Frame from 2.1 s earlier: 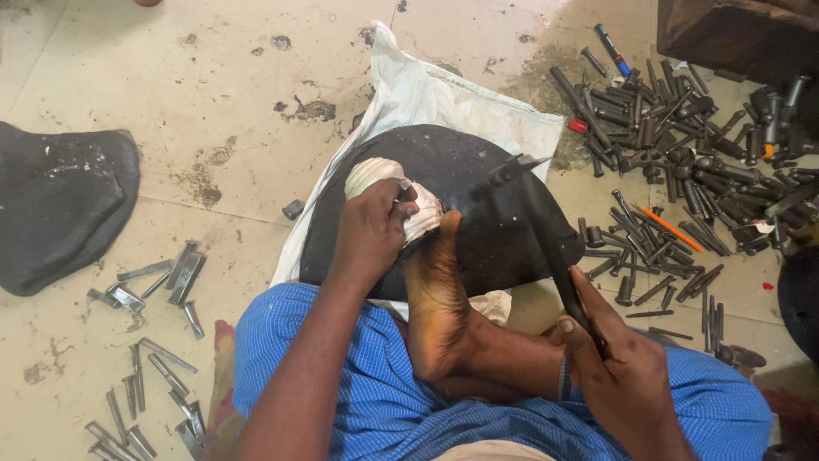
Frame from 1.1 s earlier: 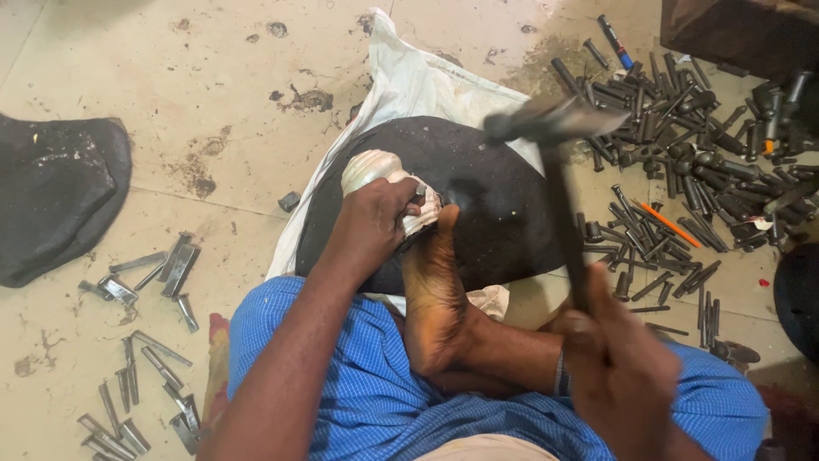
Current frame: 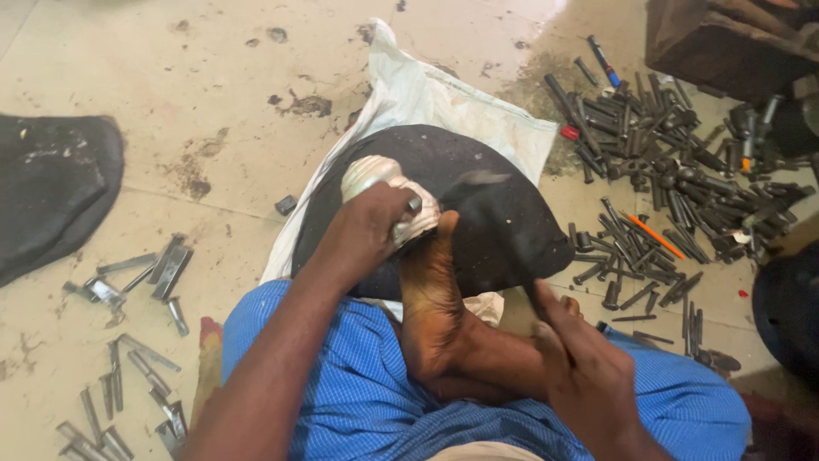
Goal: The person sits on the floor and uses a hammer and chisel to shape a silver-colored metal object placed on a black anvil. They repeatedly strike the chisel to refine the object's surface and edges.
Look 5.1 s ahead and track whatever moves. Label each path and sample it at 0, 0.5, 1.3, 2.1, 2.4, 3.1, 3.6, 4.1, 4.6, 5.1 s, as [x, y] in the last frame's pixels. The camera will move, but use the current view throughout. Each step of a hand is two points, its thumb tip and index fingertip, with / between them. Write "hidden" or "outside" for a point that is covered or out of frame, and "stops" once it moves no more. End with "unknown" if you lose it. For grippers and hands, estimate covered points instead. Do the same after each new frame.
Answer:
black-handled hammer: [514, 243] [496, 267] [463, 250] [498, 273] [507, 277] [516, 247] [521, 245] [603, 252] [584, 237] [567, 219]
short steel chisel: [413, 205] [350, 205] [357, 226] [393, 234] [406, 234] [445, 226] [465, 219] [444, 190] [482, 204] [487, 202]
silver embossed vessel: [388, 199] [388, 199] [388, 199] [388, 199] [388, 199] [388, 199] [388, 199] [413, 206] [416, 215] [416, 215]
left hand: [392, 214]/[412, 194] [364, 214]/[365, 206] [362, 236]/[362, 234] [384, 243]/[394, 237] [398, 242]/[407, 232] [439, 239]/[445, 227] [459, 227]/[467, 211] [471, 199]/[458, 190] [492, 212]/[477, 205] [489, 214]/[487, 200]
right hand: [544, 331]/[551, 291] [519, 357]/[527, 310] [514, 363]/[517, 304] [529, 363]/[520, 332] [540, 359]/[529, 315] [570, 333]/[570, 307] [579, 316]/[583, 279] [614, 323]/[629, 284] [615, 316]/[623, 271] [605, 299]/[608, 253]

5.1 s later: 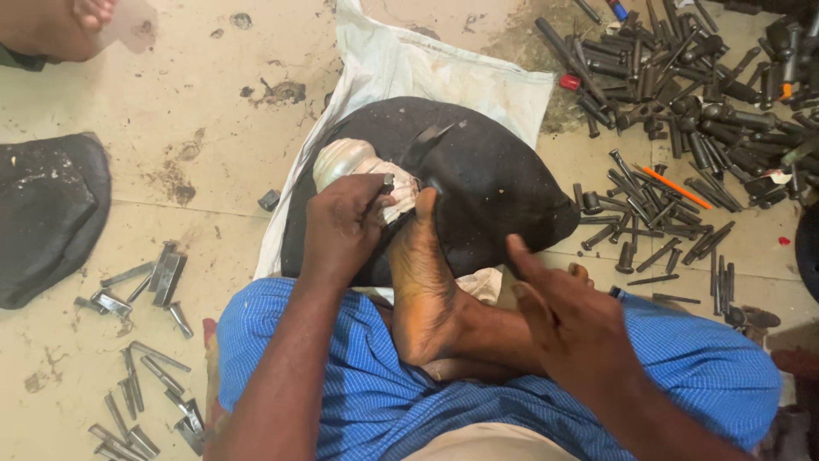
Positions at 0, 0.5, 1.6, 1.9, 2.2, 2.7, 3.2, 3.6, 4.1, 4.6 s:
black-handled hammer: [467, 199] [460, 204] [455, 255] [384, 248] [325, 221] [330, 195] [354, 275] [388, 255] [435, 272] [451, 253]
short steel chisel: [386, 183] [391, 184] [301, 226] [302, 234] [305, 234] [302, 242] [318, 248] [322, 257] [339, 238] [365, 234]
left hand: [391, 196]/[386, 181] [392, 195]/[387, 178] [308, 235]/[308, 232] [299, 240]/[300, 242] [297, 244]/[293, 239] [300, 246]/[297, 250] [314, 250]/[311, 253] [320, 257]/[308, 255] [335, 247]/[337, 241] [356, 243]/[355, 236]
right hand: [515, 291]/[514, 237] [521, 295]/[522, 246] [505, 346]/[506, 294] [462, 350]/[448, 287] [423, 371]/[363, 302] [445, 338]/[405, 264] [462, 350]/[414, 295] [479, 342]/[449, 290] [490, 355]/[480, 301] [498, 326]/[491, 283]

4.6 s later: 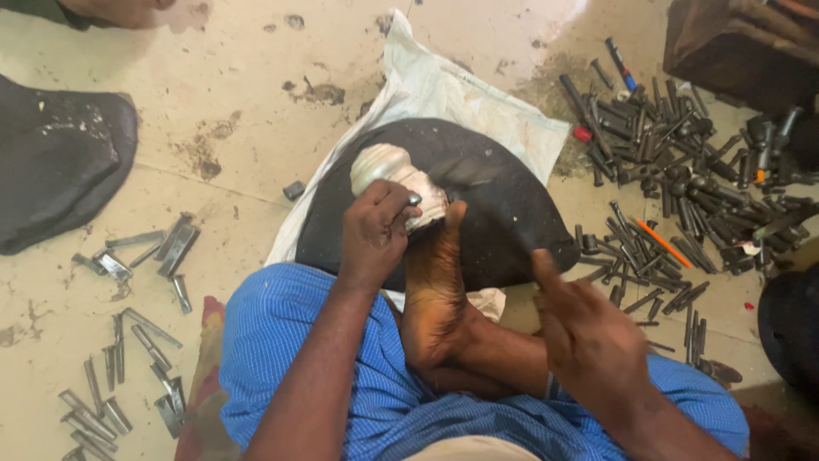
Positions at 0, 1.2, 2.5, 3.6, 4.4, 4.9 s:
black-handled hammer: [505, 224] [494, 220] [498, 286] [504, 180] [401, 120] [387, 156]
short steel chisel: [413, 201] hidden [243, 245] stops
thin dark steel chisel: [93, 387] [93, 387] hidden [377, 181] stops
left hand: [411, 204]/[413, 197] [436, 204]/[417, 198] [91, 269]/[81, 269] [371, 183]/[371, 188] [374, 185]/[362, 194] [375, 182]/[368, 185]
right hand: [540, 299]/[544, 254] [521, 292]/[527, 248] [510, 314]/[509, 297] [557, 272]/[564, 223] [502, 242]/[475, 145] [497, 239]/[445, 174]

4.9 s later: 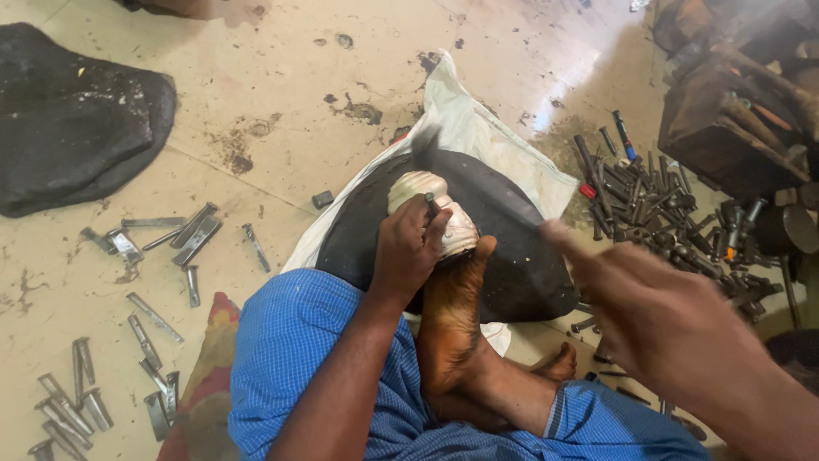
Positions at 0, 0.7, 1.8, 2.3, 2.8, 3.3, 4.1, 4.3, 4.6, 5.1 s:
black-handled hammer: [486, 190] [498, 199] [537, 201] [566, 194] [597, 184] [585, 207] [574, 216] [561, 223] [555, 216] [537, 214]
thin dark steel chisel: [431, 205] [454, 201] [497, 203] [503, 201] [517, 200] [528, 204] [524, 206] [516, 211] [506, 207] [491, 207]
left hand: [448, 210]/[436, 212] [459, 208]/[449, 208] [473, 213]/[462, 214] [477, 214]/[471, 210] [487, 213]/[481, 201] [491, 218]/[494, 199] [488, 219]/[489, 204] [482, 221]/[482, 203] [480, 222]/[470, 211] [472, 220]/[455, 216]
right hand: [585, 286]/[550, 217] [576, 298]/[549, 231] [607, 288]/[593, 236] [619, 286]/[624, 232] [629, 288]/[633, 242] [626, 306]/[633, 257] [615, 314]/[622, 268] [607, 315]/[611, 266] [604, 307]/[606, 260] [596, 305]/[588, 246]

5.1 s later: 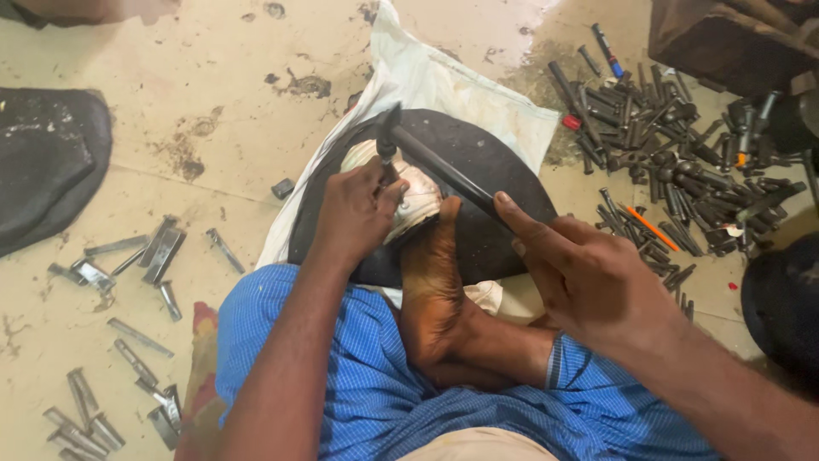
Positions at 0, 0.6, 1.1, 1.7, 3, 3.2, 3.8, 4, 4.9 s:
black-handled hammer: [442, 169] [411, 163] [399, 195] [400, 198] [423, 174] [433, 146] [475, 165] [495, 139] [535, 181]
thin dark steel chisel: [388, 172] [371, 188] [373, 205] [376, 209] [383, 184] [386, 179] [408, 166] [412, 163] [389, 156]
left hand: [402, 185]/[386, 183] [393, 185]/[387, 194] [387, 189]/[381, 199] [394, 193]/[387, 200] [402, 184]/[396, 186] [404, 184]/[396, 183] [420, 179]/[412, 174] [424, 179]/[415, 173] [397, 171]/[393, 152]
right hand: [525, 258]/[501, 195] [531, 255]/[494, 203] [536, 292]/[484, 219] [518, 307]/[473, 214] [540, 257]/[500, 196] [539, 249]/[501, 197] [555, 245]/[537, 191] [557, 240]/[550, 184] [569, 268]/[568, 221]

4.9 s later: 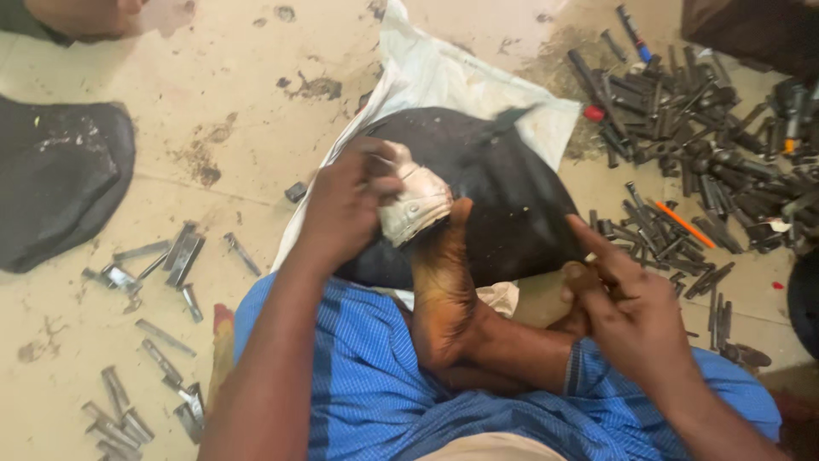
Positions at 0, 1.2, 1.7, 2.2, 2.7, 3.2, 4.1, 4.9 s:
black-handled hammer: [537, 186] [413, 257] [449, 268] [523, 261] [552, 242] [542, 228] [520, 178] [513, 193]
thin dark steel chisel: [384, 163] [201, 349] stops
long slender steel chisel: hidden [103, 457] [103, 428] [152, 331] [380, 172] [428, 159] [437, 172] [434, 173]
left hand: [388, 180]/[383, 160] [194, 392]/[159, 384] [126, 442]/[85, 431] [171, 335]/[157, 316] [406, 182]/[396, 174] [433, 182]/[422, 171] [429, 190]/[432, 174] [426, 192]/[425, 177]
right hand: [575, 281]/[575, 229] [373, 245]/[351, 173] [395, 234]/[360, 175] [470, 241]/[458, 218] [566, 308]/[562, 273] [578, 304]/[575, 249] [579, 278]/[580, 216] [567, 284]/[567, 227]

